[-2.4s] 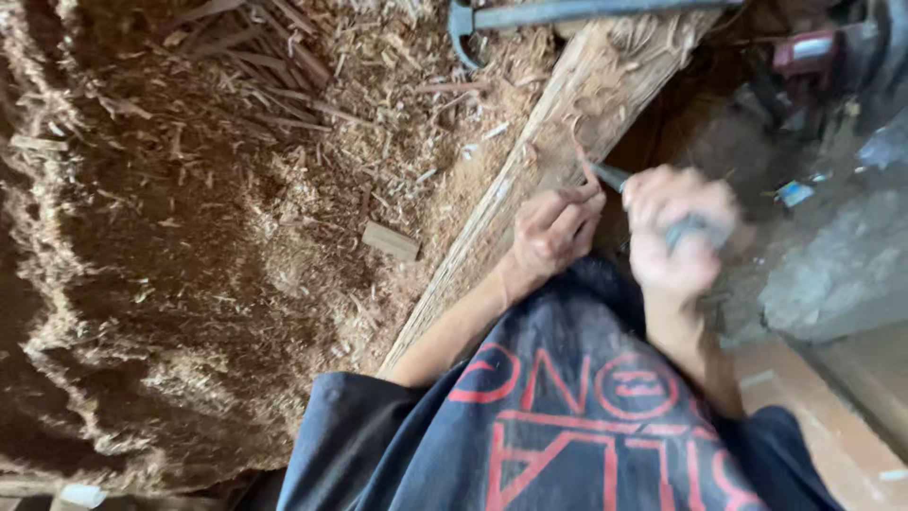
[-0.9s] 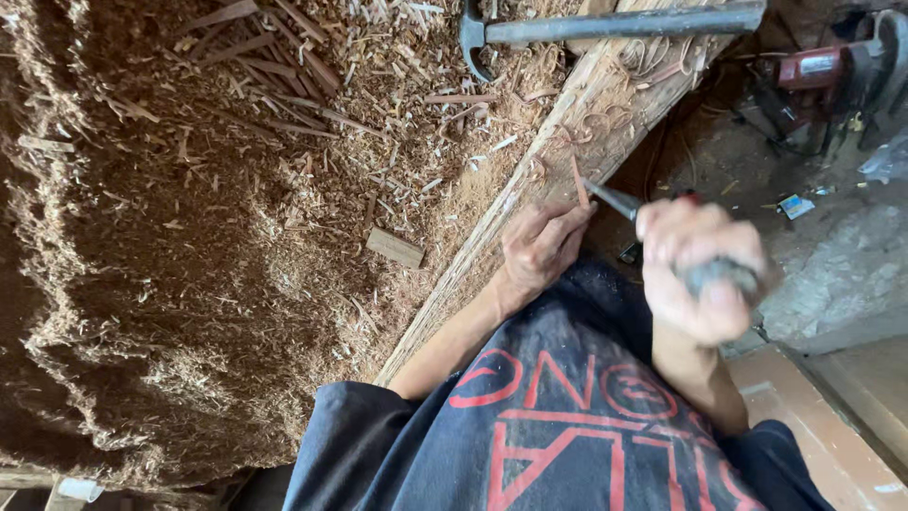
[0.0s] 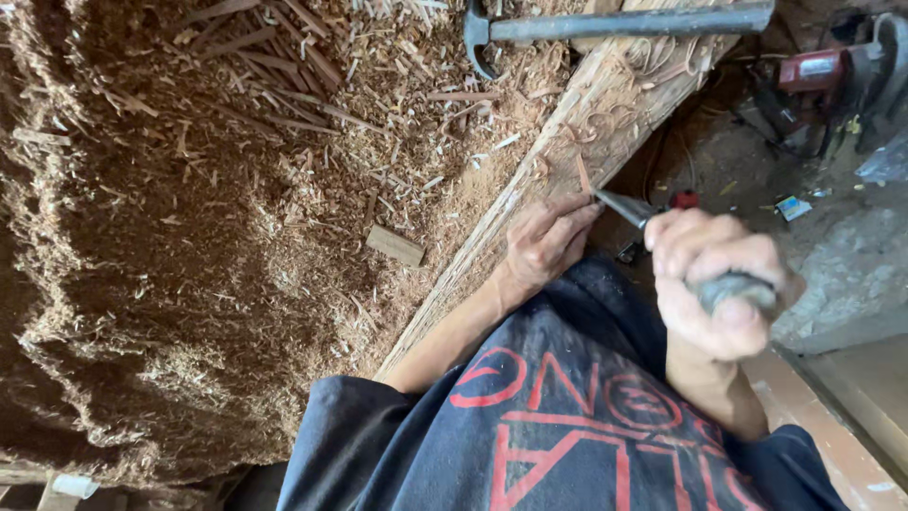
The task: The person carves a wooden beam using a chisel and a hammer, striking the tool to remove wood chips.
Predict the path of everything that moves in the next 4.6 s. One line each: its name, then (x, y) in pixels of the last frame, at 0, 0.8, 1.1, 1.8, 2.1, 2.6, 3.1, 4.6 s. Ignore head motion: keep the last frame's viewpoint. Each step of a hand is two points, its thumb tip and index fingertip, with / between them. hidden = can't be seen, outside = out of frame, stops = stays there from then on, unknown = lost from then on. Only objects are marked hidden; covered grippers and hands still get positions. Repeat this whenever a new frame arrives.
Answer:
wide-bladed chisel: (681, 253) (634, 217) (660, 232) (660, 173) (664, 193) (708, 237) (707, 225) (699, 242)
thin wooden peg: (583, 177) (587, 193) (589, 161) (525, 140) hidden hidden hidden hidden
thin wooden peg: (463, 97) (463, 97) (463, 97) (463, 97) (475, 80) (484, 79) (582, 157) (629, 176)
left hand: (590, 217)/(596, 206) (586, 220)/(603, 207) (578, 220)/(596, 202) (540, 163)/(533, 168) (470, 85)/(468, 67) (488, 103)/(483, 66) (570, 170)/(577, 139) (629, 204)/(620, 202)
right hand: (737, 307)/(707, 274) (649, 222)/(635, 199) (681, 289)/(666, 251) (728, 158)/(694, 143) (706, 181)/(679, 164) (723, 246)/(692, 197) (698, 223)/(692, 196) (745, 303)/(721, 263)

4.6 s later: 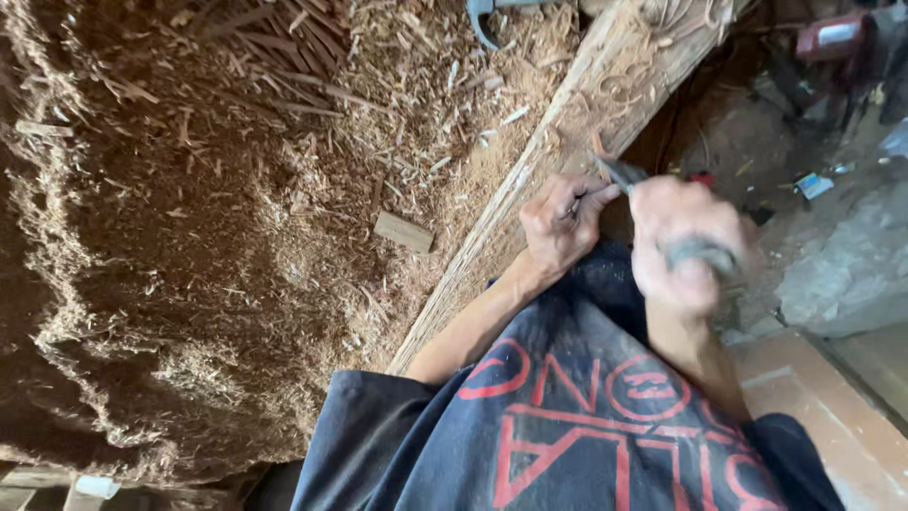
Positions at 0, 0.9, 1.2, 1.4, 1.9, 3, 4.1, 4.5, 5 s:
wide-bladed chisel: (664, 220) (661, 210) (679, 229) (660, 226) (676, 194) (687, 233) (663, 209) (697, 209) (663, 204)
thin wooden peg: (603, 159) (602, 165) (601, 157) (596, 160) (602, 162) (608, 157) (606, 171) (613, 176) (615, 171)
left hand: (607, 189)/(597, 186) (600, 197)/(605, 188) (590, 203)/(604, 191) (587, 204)/(601, 191) (592, 193)/(600, 185) (606, 199)/(619, 185) (600, 201)/(614, 190) (599, 214)/(623, 200) (607, 206)/(622, 196)
right hand: (708, 280)/(688, 241) (664, 235)/(662, 213) (713, 276)/(692, 246) (693, 293)/(672, 258) (724, 221)/(700, 192) (718, 295)/(693, 256) (691, 252)/(672, 223) (757, 250)/(719, 223) (687, 245)/(669, 218)

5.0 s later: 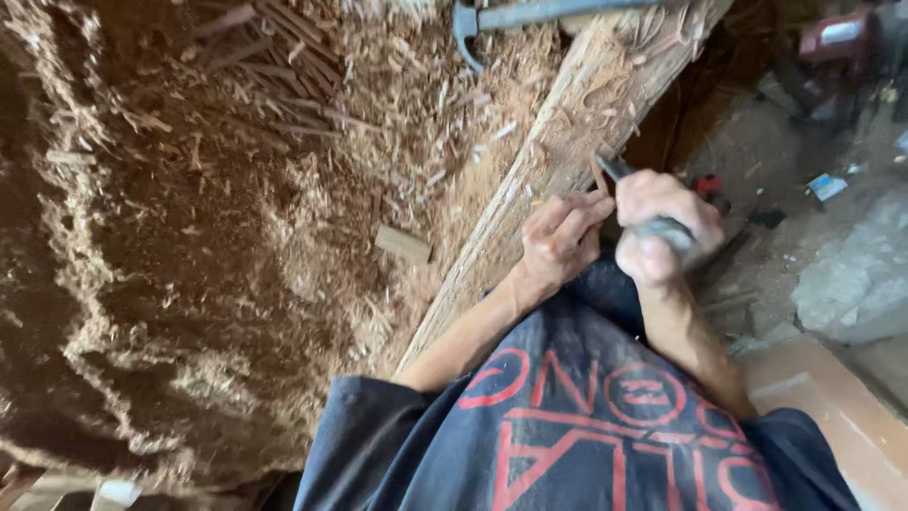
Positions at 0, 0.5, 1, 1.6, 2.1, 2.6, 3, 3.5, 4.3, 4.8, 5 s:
wide-bladed chisel: (643, 207) (658, 223) (632, 211) (613, 175) (643, 183) (763, 232) (699, 243) (653, 230) (790, 276) (725, 254) (720, 253)
small flat wooden block: (403, 244) (403, 244) (403, 244) (389, 223) (381, 210) (499, 189) (588, 169) (592, 205) (593, 181) stops
left hand: (596, 211)/(608, 200) (594, 230)/(612, 214) (592, 230)/(607, 213) (407, 177)/(365, 172) (373, 201)/(371, 192) (465, 149)/(468, 110) (544, 122)/(554, 120) (582, 241)/(592, 211) (593, 186)/(588, 171) (597, 197)/(593, 183) (597, 195)/(593, 181)
right hand: (665, 246)/(650, 221) (693, 278)/(674, 250) (654, 251)/(643, 223) (651, 141)/(628, 136) (729, 124)/(691, 131) (852, 207)/(841, 212) (671, 216)/(684, 187) (615, 204)/(625, 198) (808, 278)/(841, 263) (724, 261)/(758, 254) (722, 258)/(758, 247)

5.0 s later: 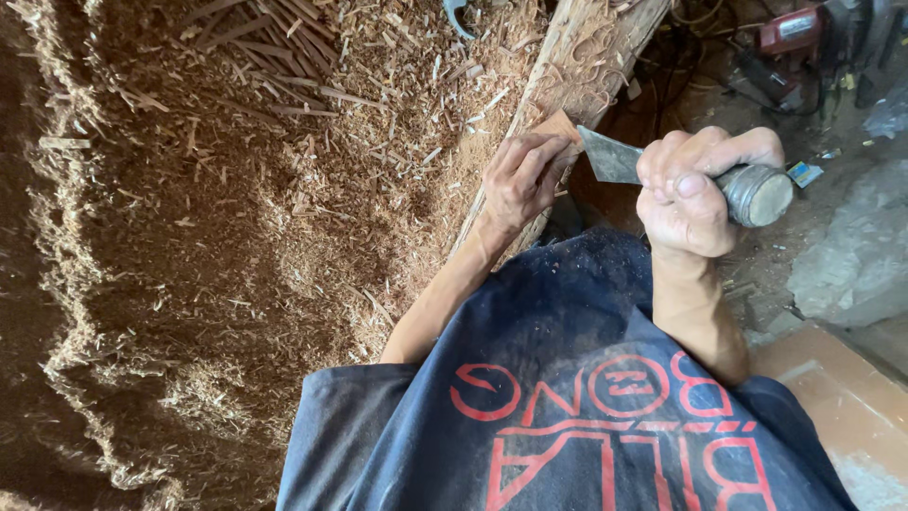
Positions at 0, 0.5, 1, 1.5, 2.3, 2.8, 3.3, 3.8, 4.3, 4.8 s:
wide-bladed chisel: (684, 173) (697, 209) (712, 230) (676, 208) (697, 129) (706, 180) (687, 194) (619, 168) (609, 137) (636, 103)
small flat wooden block: (556, 136) (564, 131) (572, 137) (560, 142) (548, 139) (573, 140) (573, 133) (538, 130) (524, 134) (517, 146)
left hand: (567, 156)/(562, 139) (567, 154)/(570, 141) (574, 144)/(582, 136) (557, 145)/(560, 134) (550, 140)/(544, 121) (567, 135)/(570, 117) (555, 142)/(560, 120) (538, 140)/(537, 122) (545, 133)/(541, 122) (554, 170)/(540, 167)
right hand: (685, 176)/(718, 163) (689, 220)/(732, 210) (662, 199)/(699, 195) (645, 215)/(687, 200) (729, 104)/(738, 111) (686, 164)/(719, 157) (652, 181)/(687, 179) (605, 183)/(631, 175) (590, 133)/(622, 121) (640, 89)/(654, 85)

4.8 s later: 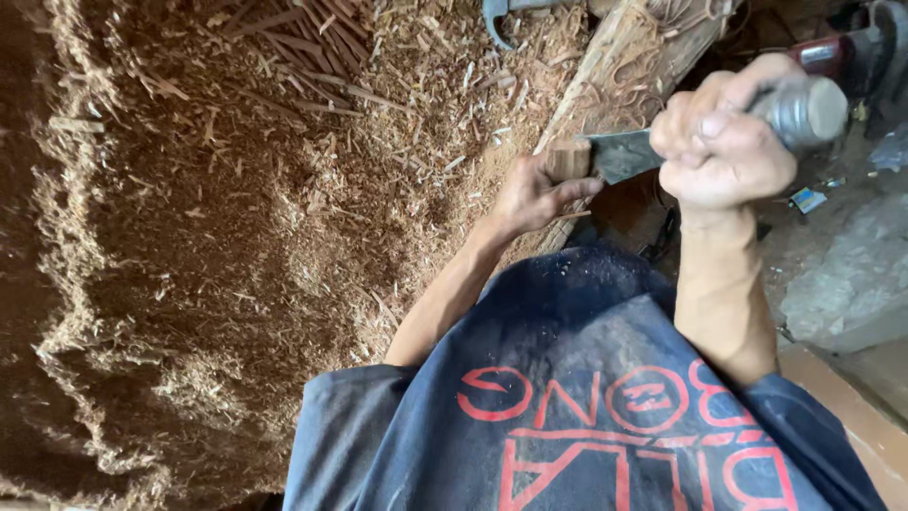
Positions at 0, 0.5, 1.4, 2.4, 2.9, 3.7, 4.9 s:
wide-bladed chisel: (709, 133) (657, 149) (762, 182) (739, 188) (755, 201) (732, 190) (684, 164)
small flat wooden block: (567, 160) (514, 134) (615, 142) (604, 145) (617, 137) (598, 160) (562, 168)
left hand: (595, 185)/(579, 181) (556, 154)/(546, 143) (618, 158)/(615, 140) (606, 169)/(606, 152) (618, 153)/(632, 137) (600, 156)/(602, 132) (571, 175)/(562, 160)
right hand: (716, 120)/(731, 117) (619, 125)/(628, 110) (771, 156)/(787, 159) (790, 213)/(781, 187) (765, 208)/(798, 203) (733, 191)/(757, 181) (662, 126)/(678, 130)

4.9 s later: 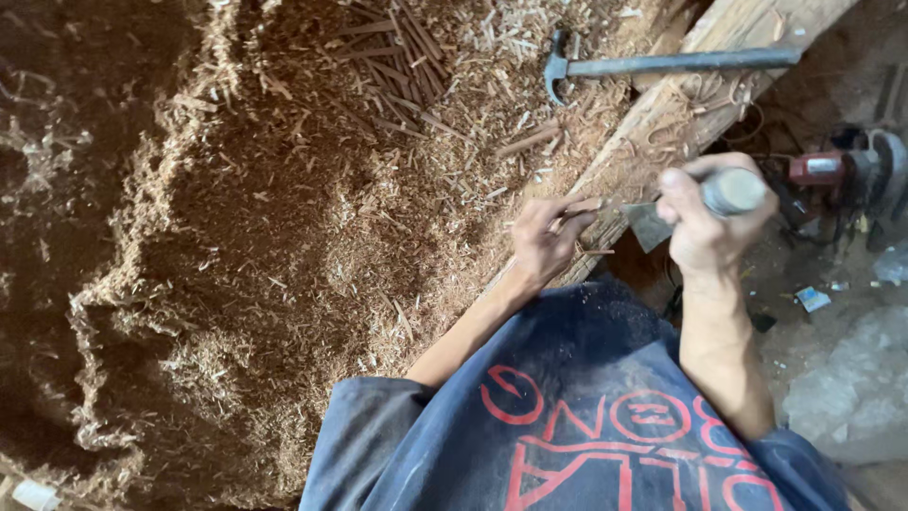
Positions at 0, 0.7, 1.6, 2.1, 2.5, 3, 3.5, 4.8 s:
wide-bladed chisel: (690, 207) (755, 242) (743, 236) (754, 241) (766, 247) (768, 256) (846, 240) (764, 247)
small flat wooden block: (582, 207) (637, 195) (632, 187) (637, 189) (645, 194) (621, 216) (620, 214) (641, 192)
left hand: (590, 215)/(583, 200) (639, 217)/(638, 202) (632, 218)/(648, 199) (642, 208)/(654, 195) (648, 191)/(654, 183) (612, 224)/(630, 199) (645, 237)/(647, 215) (643, 208)/(646, 188)
right hand: (673, 174)/(687, 179) (856, 290)/(793, 250) (810, 295)/(775, 252) (805, 297)/(779, 251) (802, 289)/(781, 254) (842, 295)/(785, 264) (802, 240)/(850, 206) (854, 281)/(787, 247)

